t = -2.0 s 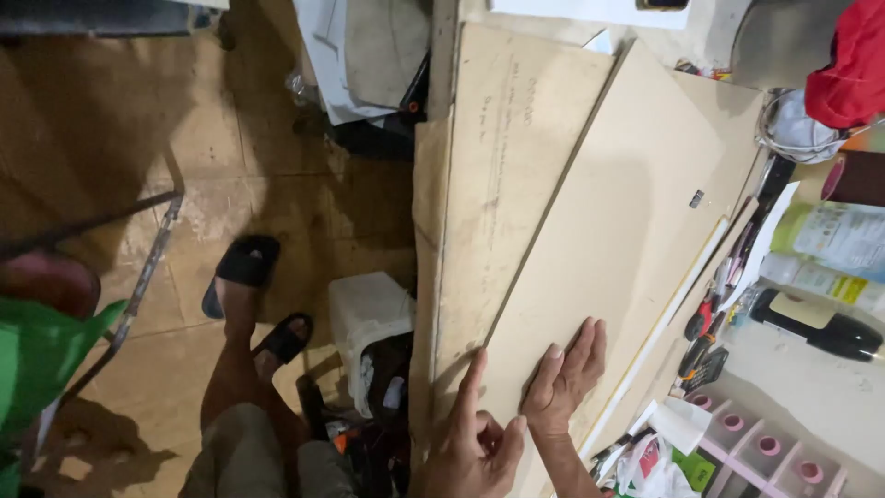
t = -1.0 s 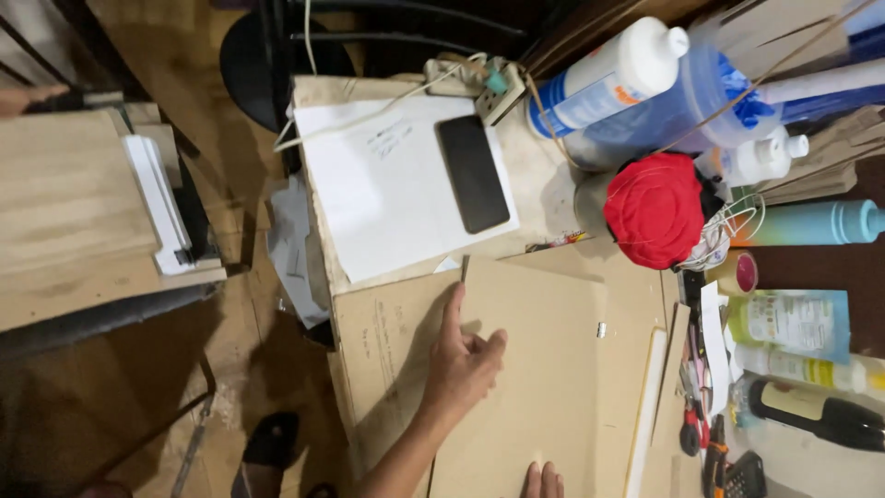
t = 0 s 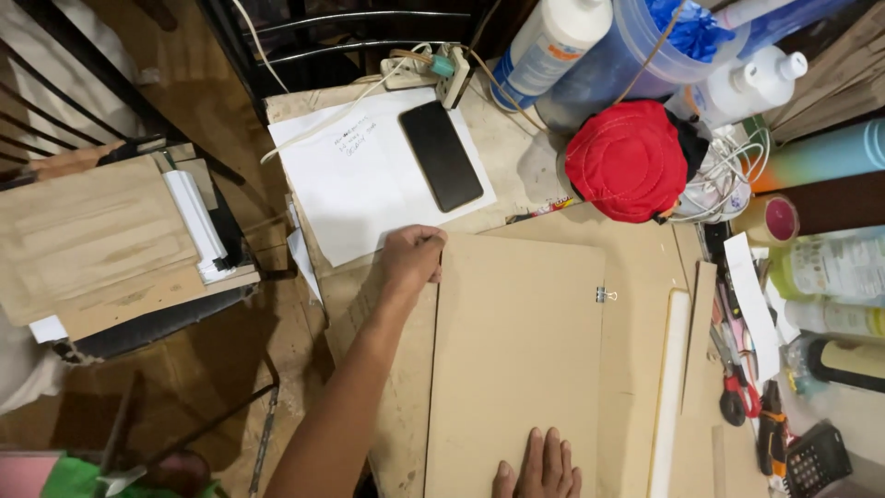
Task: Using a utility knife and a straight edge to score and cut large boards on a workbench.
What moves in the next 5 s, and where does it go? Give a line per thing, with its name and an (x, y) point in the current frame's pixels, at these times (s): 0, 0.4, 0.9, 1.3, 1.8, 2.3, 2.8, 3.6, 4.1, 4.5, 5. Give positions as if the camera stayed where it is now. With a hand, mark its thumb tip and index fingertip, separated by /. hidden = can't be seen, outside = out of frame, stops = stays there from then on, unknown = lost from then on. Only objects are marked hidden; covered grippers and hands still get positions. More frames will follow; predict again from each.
black utility knife: hidden hidden outside outside outside outside outside outside outside (627, 496) (594, 304)
large tan cardboard board: (514, 387) (518, 399) (516, 420) (516, 435) stops
left hand: (440, 237)/(447, 240) (445, 287)/(452, 298) outside (430, 475)/(424, 440) (523, 435)/(534, 406) (554, 429)/(562, 345) (563, 463)/(568, 352) (526, 407)/(534, 333) (554, 418)/(567, 306) (550, 402)/(562, 301) (553, 376)/(566, 278)
right hand: (506, 463)/(536, 433) (503, 462)/(536, 428) (501, 474)/(536, 435) (502, 477)/(535, 435) (500, 473)/(532, 432) (497, 469)/(534, 438) outside outside outside outside/(634, 482) (600, 331)/(605, 297)

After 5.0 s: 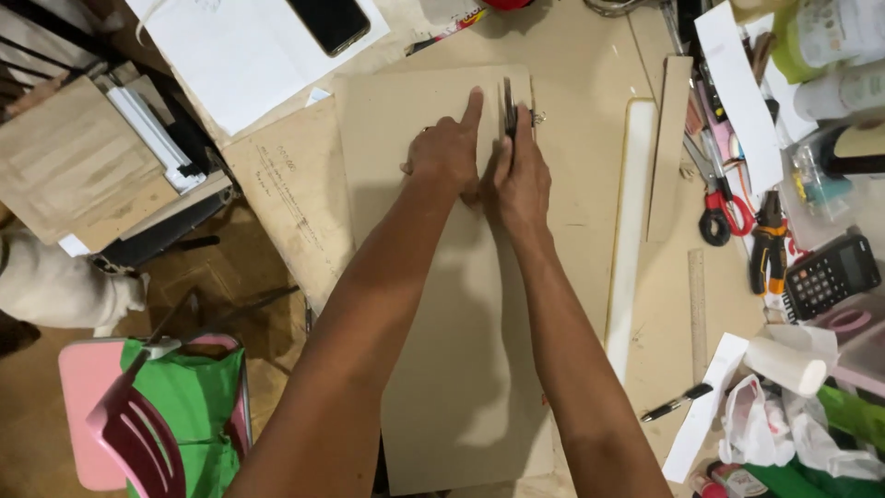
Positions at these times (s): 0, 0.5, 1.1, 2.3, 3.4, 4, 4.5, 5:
black utility knife: (509, 113) (498, 96) (504, 95) (687, 421) stops
black binder clip: hidden hidden hidden (634, 473) outside (400, 493) stops
large tan cardboard board: (449, 270) (449, 270) (449, 270) (449, 270) (449, 270) (461, 335) (451, 272) (451, 272)
left hand: (472, 200)/(473, 89) (478, 205)/(475, 87) (471, 192)/(477, 87) outside/(460, 481) outside/(374, 485) (395, 469)/(389, 467) (385, 464)/(384, 456) (367, 431)/(349, 414)
right hand: (508, 139)/(524, 105) (498, 121)/(507, 85) (504, 122)/(512, 83) (641, 478)/(640, 473) outside outside outside outside/(630, 491)

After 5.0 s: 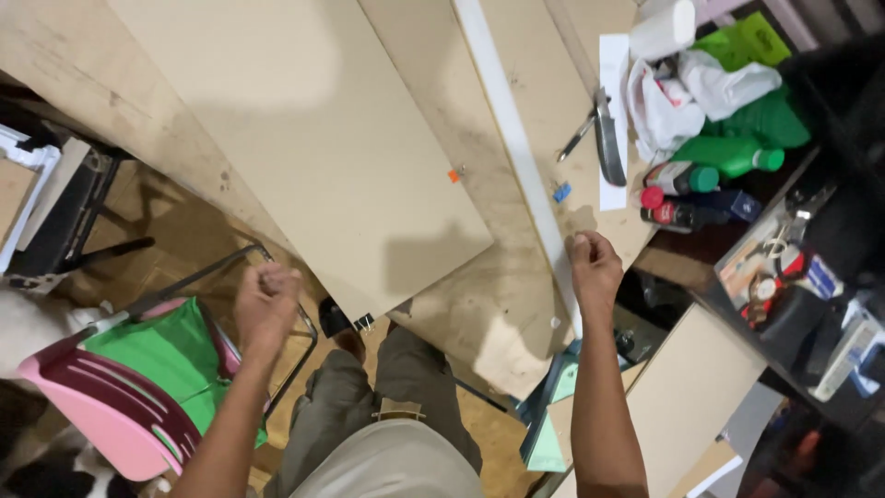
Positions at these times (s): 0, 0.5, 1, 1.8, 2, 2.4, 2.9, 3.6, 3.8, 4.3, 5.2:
black utility knife: (608, 141) (608, 141) (608, 141) (608, 141) (608, 141) (608, 141) (608, 141) (608, 141) (608, 141) (603, 143) (373, 13)
blue binder clip: (561, 192) (562, 186) (331, 147) outside outside outside outside outside stops
large tan cardboard board: (311, 118) (311, 118) (311, 118) (311, 118) (311, 118) (311, 118) (278, 55) (290, 85) (312, 105) stops
left hand: (301, 276)/(281, 271) (323, 221)/(311, 205) (311, 143)/(321, 132) outside outside outside outside outside outside (285, 18)/outside (278, 2)/outside
right hand: (582, 238)/(583, 233) (560, 187)/(563, 178) (323, 156)/(329, 146) outside outside outside outside (199, 29)/(207, 24) (464, 104)/(467, 106) (601, 174)/(609, 171) (366, 19)/outside

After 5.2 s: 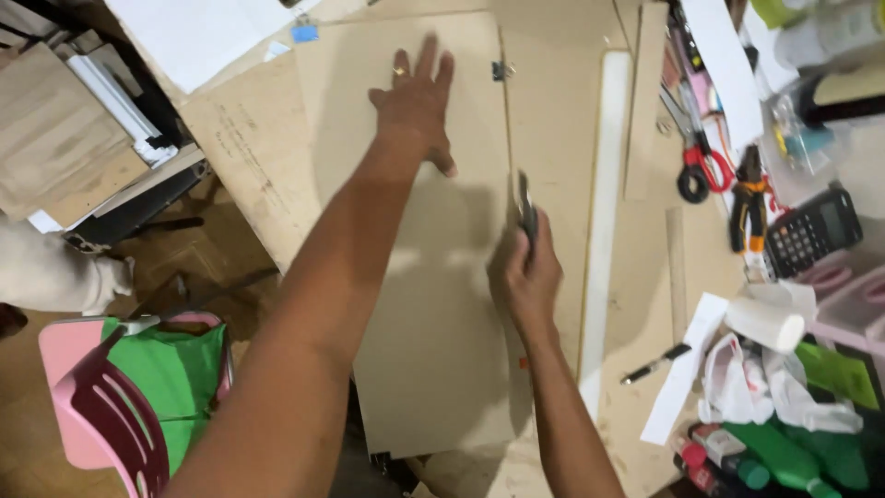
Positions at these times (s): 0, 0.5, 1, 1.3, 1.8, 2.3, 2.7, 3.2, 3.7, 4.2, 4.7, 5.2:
black utility knife: (527, 214) (466, 29) (460, 31) (456, 32) (470, 95) (483, 189) (480, 199) (494, 322) (496, 350) (508, 447) (510, 474) (511, 497)
left hand: (451, 176)/(446, 54) (446, 165)/(447, 46) (450, 168)/(443, 42) (449, 168)/(444, 40) (442, 153)/(444, 48) (459, 173)/(444, 68) (462, 320)/(460, 216) (460, 320)/(459, 216) (469, 407)/(462, 310) (481, 418)/(465, 312) (488, 417)/(465, 315) (486, 424)/(463, 317)
right hand: (525, 235)/(530, 208) (469, 59)/(487, 27) (468, 64)/(477, 34) (461, 63)/(468, 28) (479, 139)/(481, 87) (490, 225)/(492, 183) (482, 223)/(484, 188) (498, 347)/(504, 313) (498, 366)/(503, 332) (508, 466)/(516, 436) (510, 497)/(517, 464) outside/(520, 495)

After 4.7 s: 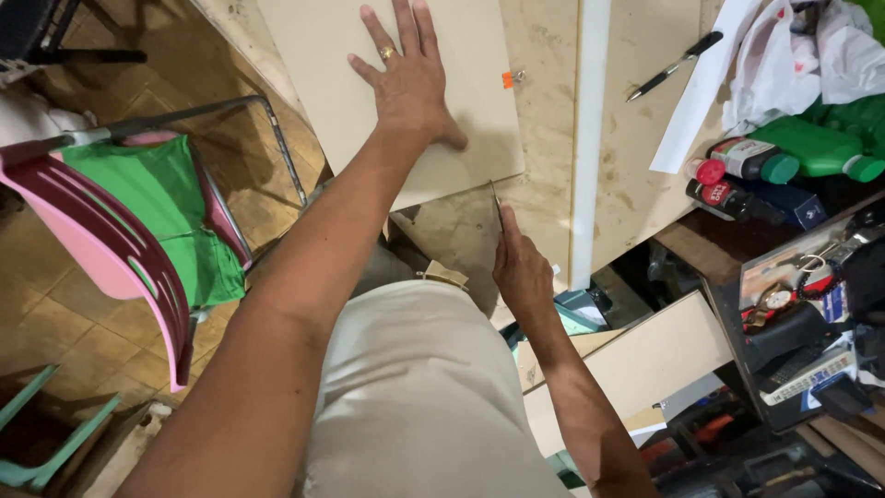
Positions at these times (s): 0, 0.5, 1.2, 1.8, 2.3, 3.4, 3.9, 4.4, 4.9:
black utility knife: (498, 210) (500, 232) (535, 165) (526, 167) (541, 148) outside outside outside outside
left hand: (465, 147)/(416, 6) (463, 152)/(414, 9) (440, 195)/(462, 120) (442, 199)/(460, 118) (420, 85)/(437, 66) outside outside outside outside
right hand: (503, 243)/(507, 206) (497, 262)/(512, 234) (516, 176)/(526, 162) (512, 175)/(527, 157) (528, 158)/(547, 138) outside outside outside outside

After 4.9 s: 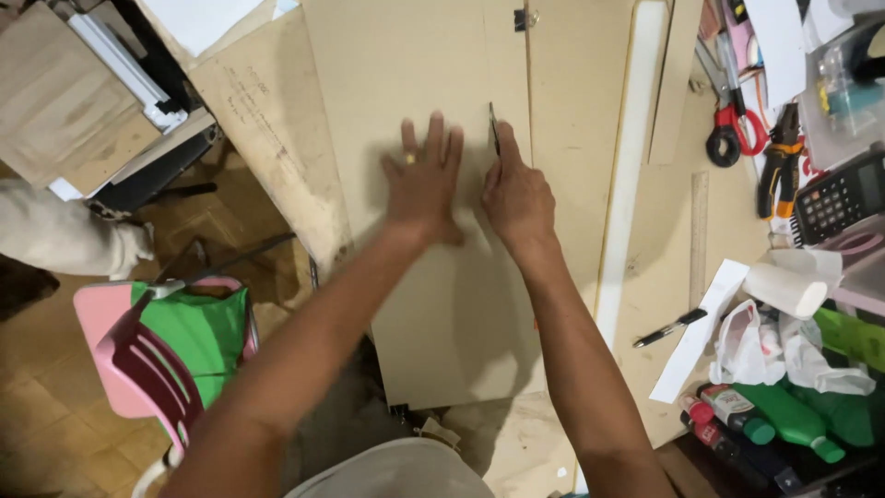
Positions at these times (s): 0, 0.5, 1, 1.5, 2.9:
black utility knife: (495, 133) (503, 252) (506, 293) (514, 410) outside
left hand: (458, 245)/(455, 134) (469, 258)/(455, 142) (482, 340)/(469, 247) (481, 351)/(470, 249) (440, 399)/(444, 377)
right hand: (499, 164)/(503, 124) (505, 285)/(511, 246) (507, 322)/(513, 288) (516, 440)/(521, 404) outside

